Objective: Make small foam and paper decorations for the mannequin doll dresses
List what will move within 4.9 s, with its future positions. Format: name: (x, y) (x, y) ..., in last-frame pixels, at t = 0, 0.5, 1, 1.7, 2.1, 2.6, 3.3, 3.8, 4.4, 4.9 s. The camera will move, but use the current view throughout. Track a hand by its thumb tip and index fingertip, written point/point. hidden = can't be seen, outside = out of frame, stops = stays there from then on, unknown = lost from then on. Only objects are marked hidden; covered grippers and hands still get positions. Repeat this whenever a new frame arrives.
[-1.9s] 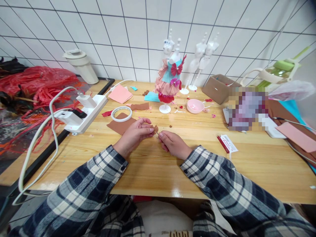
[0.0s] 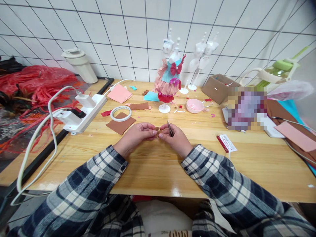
small brown foam piece: (158, 131) (154, 127) (155, 127) (156, 128) (156, 128) (154, 126) (156, 127) (154, 125) (156, 129) (157, 128)
small black thread snips: (170, 130) (168, 134) (158, 137) (159, 135) (158, 134) (158, 134) (159, 134) stops
left hand: (158, 133)/(156, 131) (154, 127)/(151, 125) (154, 128)/(151, 126) (156, 128)/(152, 126) (156, 128)/(152, 126) (154, 126)/(151, 125) (155, 128)/(152, 126) (154, 126)/(152, 124) (155, 128)/(152, 125) (156, 129)/(153, 126)
right hand: (159, 134)/(161, 130) (166, 126)/(161, 133) (158, 135)/(156, 143) (158, 134)/(159, 142) (158, 135)/(160, 142) (158, 136)/(160, 142) (159, 133)/(160, 142) stops

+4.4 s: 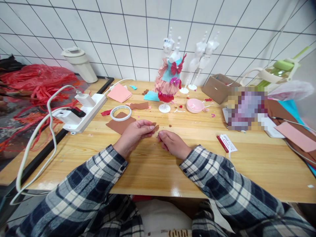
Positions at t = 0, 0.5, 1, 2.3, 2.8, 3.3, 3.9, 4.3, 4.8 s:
small black thread snips: (160, 136) (160, 136) (160, 135) (166, 132) (167, 131) (161, 137) (161, 135) stops
left hand: (155, 128)/(152, 125) (156, 128)/(153, 126) (154, 127)/(151, 124) (159, 135)/(157, 129) (157, 134)/(155, 128) (155, 128)/(152, 124) stops
right hand: (159, 132)/(160, 142) (159, 131)/(161, 142) (159, 132)/(161, 142) (159, 135)/(160, 136) (160, 132)/(162, 135) (160, 131)/(159, 142) stops

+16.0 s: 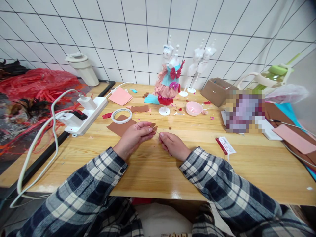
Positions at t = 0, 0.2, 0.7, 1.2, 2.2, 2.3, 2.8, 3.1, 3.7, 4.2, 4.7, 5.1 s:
small brown foam piece: (155, 128) (156, 130) (159, 133) (158, 132) (157, 131) (158, 132) (159, 132) (159, 133) (158, 133) (159, 135) (154, 130) (155, 131)
small black thread snips: (161, 137) (165, 130) (167, 132) (168, 130) (167, 130) (168, 131) (168, 131) (169, 131) (169, 131) (168, 131) (161, 136) (160, 137)
left hand: (153, 130)/(151, 126) (155, 131)/(153, 127) (156, 131)/(157, 130) (157, 134)/(153, 132) (157, 132)/(153, 130) (157, 133)/(154, 130) (159, 136)/(158, 129) (158, 136)/(157, 130) (159, 138)/(159, 132) (159, 136)/(156, 132) (154, 130)/(151, 127) (155, 131)/(152, 128)
right hand: (160, 133)/(161, 143) (162, 131)/(161, 137) (160, 136)/(162, 137) (160, 134)/(161, 134) (160, 136)/(160, 137) (160, 135)/(160, 135) (160, 136)/(161, 137) (160, 136)/(162, 136) (160, 136)/(161, 137) (161, 134)/(161, 138) (161, 132)/(159, 145) (159, 133)/(159, 146)

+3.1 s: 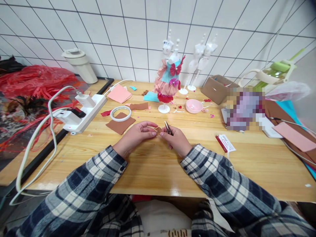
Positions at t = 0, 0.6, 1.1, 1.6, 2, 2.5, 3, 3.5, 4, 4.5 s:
small brown foam piece: (159, 130) (158, 131) (158, 132) (153, 128) (155, 129) (155, 130) (152, 127) (154, 131) stops
small black thread snips: (168, 128) (168, 129) (167, 129) (160, 134) (159, 135) (158, 134) (158, 134) stops
left hand: (158, 134)/(157, 127) (158, 136)/(158, 130) (159, 134)/(155, 130) (153, 128)/(150, 124) (154, 129)/(152, 126) (154, 130)/(152, 126) (153, 127)/(151, 124) (154, 130)/(154, 127) stops
right hand: (160, 134)/(162, 134) (159, 134)/(161, 135) (160, 132)/(161, 136) (161, 129)/(159, 143) (159, 131)/(158, 144) (158, 132)/(162, 144) (158, 132)/(161, 144) (158, 132)/(159, 144) (157, 133)/(161, 145) (156, 134)/(162, 145)

